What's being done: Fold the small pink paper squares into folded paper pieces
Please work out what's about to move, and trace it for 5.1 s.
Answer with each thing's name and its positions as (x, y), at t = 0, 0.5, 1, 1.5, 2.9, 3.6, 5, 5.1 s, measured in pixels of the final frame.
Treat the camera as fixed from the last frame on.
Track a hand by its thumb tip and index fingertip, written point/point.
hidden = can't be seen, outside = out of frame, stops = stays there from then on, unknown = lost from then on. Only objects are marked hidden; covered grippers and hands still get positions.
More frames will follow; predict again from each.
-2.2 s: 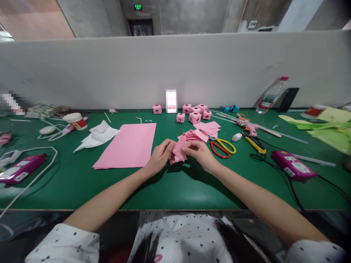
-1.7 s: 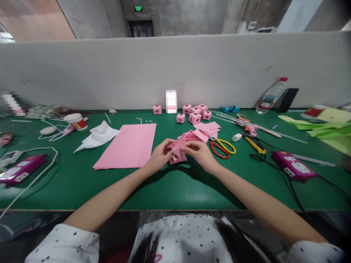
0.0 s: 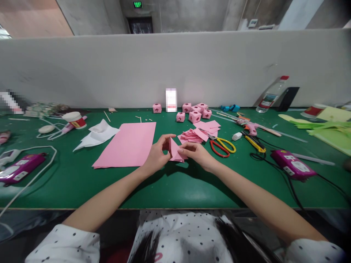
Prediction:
small pink paper square: (175, 149) (180, 150) (177, 149) (176, 148) (175, 144) (175, 145) (179, 141) (179, 142)
left hand: (176, 151)/(176, 137) (182, 156)/(180, 140) (178, 151)/(180, 145) (175, 148)/(177, 146) (177, 145)/(175, 143) (180, 149)/(177, 143) (179, 149)/(177, 145) (179, 148)/(176, 146)
right hand: (179, 150)/(178, 152) (181, 150)/(185, 154) (179, 149)/(181, 153) (182, 147)/(179, 150) (179, 155)/(176, 150) (183, 147)/(183, 149) stops

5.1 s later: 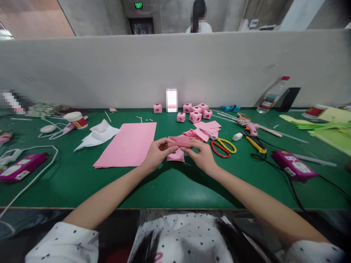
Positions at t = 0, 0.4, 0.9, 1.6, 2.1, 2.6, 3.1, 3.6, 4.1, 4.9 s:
left hand: (179, 148)/(176, 146) (179, 147)/(174, 145) (179, 147)/(173, 138) (178, 147)/(174, 144) (178, 147)/(175, 144) (178, 147)/(176, 144) (178, 147)/(176, 144) (182, 151)/(177, 143) (179, 147)/(172, 138) (177, 145)/(175, 149)
right hand: (182, 148)/(180, 149) (181, 148)/(187, 140) (183, 147)/(185, 138) (183, 147)/(183, 145) (182, 147)/(183, 145) (181, 147)/(183, 145) (182, 148)/(183, 145) (182, 148)/(182, 145) (181, 148)/(183, 145) (176, 157)/(178, 156)

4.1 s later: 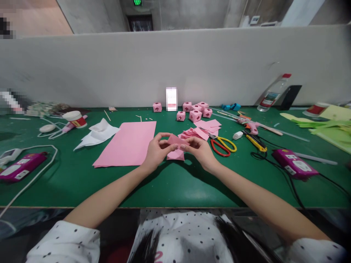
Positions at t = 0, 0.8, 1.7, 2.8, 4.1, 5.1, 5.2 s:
small pink paper square: (177, 141) (179, 148) (180, 148) (178, 150) (178, 146) stops
left hand: (179, 146)/(172, 136) (177, 144)/(175, 148) (178, 146)/(177, 140) (177, 149)/(181, 137) (179, 148)/(177, 147) stops
right hand: (181, 147)/(183, 144) (176, 156)/(178, 155) (176, 155)/(176, 155) (180, 149)/(177, 158) (181, 149)/(180, 146) stops

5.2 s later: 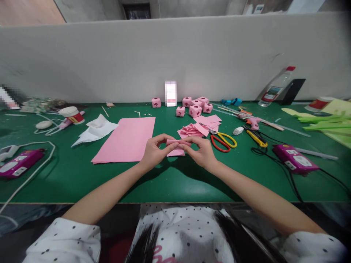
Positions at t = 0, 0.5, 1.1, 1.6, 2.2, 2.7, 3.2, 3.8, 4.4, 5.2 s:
small pink paper square: (178, 142) (178, 145) (178, 146) (178, 145) (179, 146) (176, 147) (180, 137) (179, 140) (177, 138) (193, 129)
left hand: (178, 144)/(175, 143) (178, 144)/(176, 146) (177, 139)/(174, 148) (176, 138)/(172, 148) (177, 142)/(176, 147) (176, 142)/(171, 146) (167, 130)/(178, 140) (179, 144)/(177, 147) (177, 144)/(176, 143) (167, 137)/(167, 139)
right hand: (179, 146)/(178, 143) (179, 145)/(179, 146) (181, 141)/(182, 148) (185, 138)/(181, 135) (183, 141)/(182, 135) (183, 144)/(180, 141) (183, 139)/(183, 141) (179, 145)/(177, 142) (185, 144)/(187, 144) (194, 131)/(197, 137)

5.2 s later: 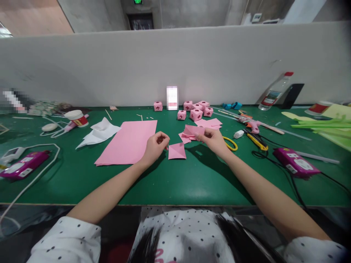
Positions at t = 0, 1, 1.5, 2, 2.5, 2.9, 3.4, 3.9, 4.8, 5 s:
small pink paper square: (177, 151) (175, 142) (178, 145) (181, 144) (179, 141) (180, 145) (183, 147) (180, 140) (178, 138) (178, 138)
left hand: (169, 139)/(169, 142) (179, 144)/(174, 131) (180, 143)/(177, 138) (177, 140)/(175, 139) (177, 143)/(175, 143) (180, 146)/(177, 146) (180, 144)/(180, 149) (177, 140)/(177, 143) stops
right hand: (195, 133)/(198, 139) (188, 145)/(184, 131) (178, 149)/(178, 149) (182, 149)/(180, 140) (183, 143)/(179, 147) (183, 144)/(182, 147) (184, 146)/(189, 151) (183, 143)/(182, 144) (183, 147)/(187, 131) (184, 145)/(185, 133)

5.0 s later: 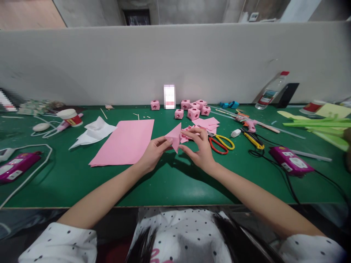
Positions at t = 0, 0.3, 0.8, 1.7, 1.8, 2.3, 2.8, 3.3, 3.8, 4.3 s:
small pink paper square: (174, 137) (177, 139) (177, 144) (177, 146) (176, 145) (176, 142) (178, 144) (176, 141) (179, 142) (180, 144)
left hand: (173, 140)/(175, 141) (177, 145)/(180, 145) (177, 145)/(180, 144) (179, 146)/(181, 145) (178, 144)/(181, 144) (176, 143)/(178, 142) (178, 144)/(179, 146) (177, 142)/(179, 144) (177, 144)/(181, 145) (178, 147)/(175, 137)
right hand: (181, 145)/(181, 133) (180, 146)/(179, 137) (183, 143)/(180, 143) (181, 144)/(179, 142) (180, 145)/(178, 141) (185, 138)/(182, 136) (185, 139)/(182, 135) (180, 146)/(180, 137) (179, 147)/(177, 140) (180, 146)/(178, 143)

